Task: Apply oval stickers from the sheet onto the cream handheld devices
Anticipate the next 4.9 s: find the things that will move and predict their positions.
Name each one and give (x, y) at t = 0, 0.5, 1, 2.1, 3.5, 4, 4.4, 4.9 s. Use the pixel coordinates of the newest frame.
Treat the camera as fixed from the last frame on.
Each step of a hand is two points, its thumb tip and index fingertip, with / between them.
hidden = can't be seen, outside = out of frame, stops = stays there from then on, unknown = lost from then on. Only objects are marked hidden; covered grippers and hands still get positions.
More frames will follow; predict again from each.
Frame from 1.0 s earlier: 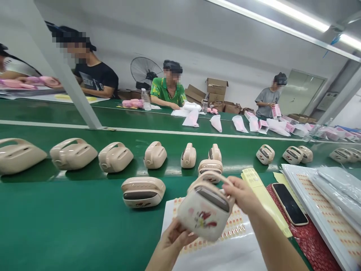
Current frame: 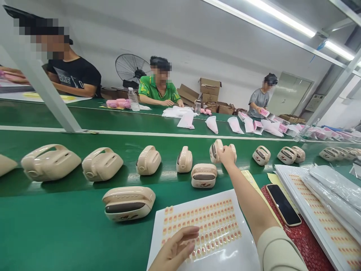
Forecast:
cream handheld device with handle: (217, 151) (170, 233) (158, 231) (172, 227) (127, 227) (142, 223) stops
right hand: (218, 149)/(220, 152) (199, 203)/(199, 216) (250, 181)/(250, 182) (183, 219)/(189, 221) (169, 211)/(169, 206) (168, 206)/(172, 210) (160, 214)/(167, 219) (161, 212)/(162, 221)

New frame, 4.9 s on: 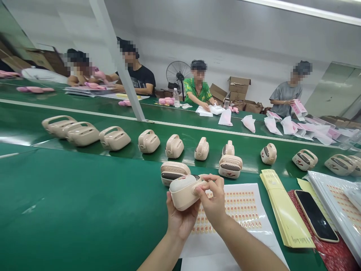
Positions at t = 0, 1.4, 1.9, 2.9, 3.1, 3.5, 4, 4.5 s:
cream handheld device with handle: (187, 192) (179, 190) (214, 201) (214, 202) (223, 217) (281, 148) (261, 150) (277, 155)
long yellow sticker strip: (286, 209) (286, 209) (286, 209) (286, 209) (286, 209) (286, 209) (286, 209) (293, 205)
left hand: (173, 191)/(184, 177) (171, 194)/(190, 176) (218, 229)/(210, 188) (217, 228)/(207, 191) (208, 262)/(212, 201) (215, 218)/(219, 206) unknown
right hand: (197, 187)/(197, 194) (209, 174)/(210, 176) (216, 187)/(219, 191) (211, 196)/(213, 174) (222, 204)/(222, 200) (262, 157)/(267, 161) (259, 151)/(261, 149) (265, 176)/(265, 172)

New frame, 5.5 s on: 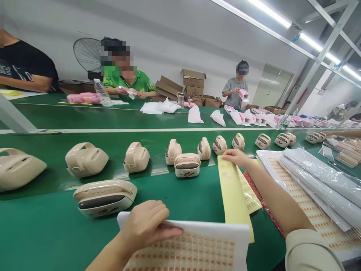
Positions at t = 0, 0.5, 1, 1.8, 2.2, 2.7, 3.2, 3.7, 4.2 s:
cream handheld device with handle: (204, 148) (204, 148) (204, 148) (208, 149) (178, 155) (159, 198) (161, 207) (161, 208) (136, 205)
white sheet of orange oval stickers: (186, 248) (185, 236) (178, 231) stops
long yellow sticker strip: (234, 196) (212, 187) (209, 184) stops
left hand: (179, 231)/(159, 231) (187, 211)/(191, 203) (196, 222)/(199, 207) (195, 221)/(200, 204) (166, 184)/(191, 174) (119, 199)/(154, 178) (148, 195)/(162, 193) (149, 196)/(161, 195) (120, 206)/(125, 190)
right hand: (221, 157)/(223, 161) (212, 182)/(213, 183) (213, 189)/(212, 192) (207, 138)/(205, 140) (211, 144)/(214, 150) (194, 171)/(200, 174) (169, 208)/(176, 206) (170, 210)/(172, 213) (219, 175)/(218, 178)

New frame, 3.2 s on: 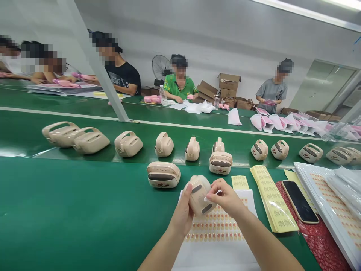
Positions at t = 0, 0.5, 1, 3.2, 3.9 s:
cream handheld device with handle: (200, 195) (200, 195) (182, 187) (129, 217) (129, 217)
left hand: (190, 181)/(199, 183) (191, 182)/(198, 184) (172, 184)/(175, 173) (164, 248)/(158, 224) (190, 211)/(188, 195)
right hand: (205, 197)/(210, 198) (205, 200)/(207, 203) (247, 179)/(246, 182) (248, 202)/(249, 193) (251, 209)/(246, 190)

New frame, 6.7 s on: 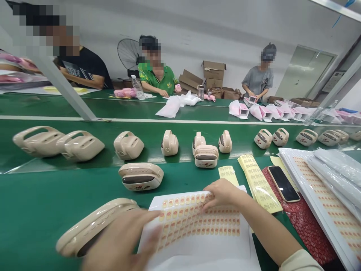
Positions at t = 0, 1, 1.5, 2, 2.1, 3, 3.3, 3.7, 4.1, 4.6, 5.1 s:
white sheet of orange oval stickers: (197, 221) (202, 216) (202, 217) (205, 207) (205, 205) (204, 202) (204, 201) (205, 201) (204, 202) (198, 203) (202, 200)
right hand: (200, 215)/(211, 202) (236, 195)/(238, 189) unknown

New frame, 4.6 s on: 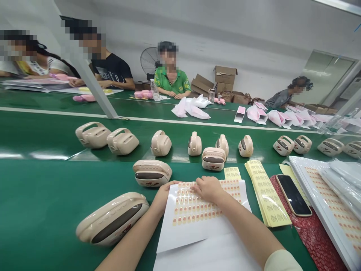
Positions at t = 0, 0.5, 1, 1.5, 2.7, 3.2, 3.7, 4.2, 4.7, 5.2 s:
cream handheld device with handle: (112, 219) (112, 219) (112, 219) (112, 219) (112, 219) (117, 216) (121, 214) (190, 188) (182, 199) (183, 200)
white sheet of orange oval stickers: (203, 206) (207, 203) (208, 197) (210, 193) (215, 190) (204, 200) stops
left hand: (183, 190)/(182, 188) (181, 193)/(184, 186) (208, 204)/(201, 186) (209, 197)/(203, 180) (210, 196)/(206, 177) unknown
right hand: (191, 187)/(197, 185) (193, 183)/(201, 188) (203, 173)/(202, 174) (220, 181)/(222, 172) (227, 179)/(230, 170) (236, 178)/(229, 178) (223, 171)/(220, 161) (207, 161)/(217, 147) (196, 190)/(201, 167) (197, 190)/(203, 168)

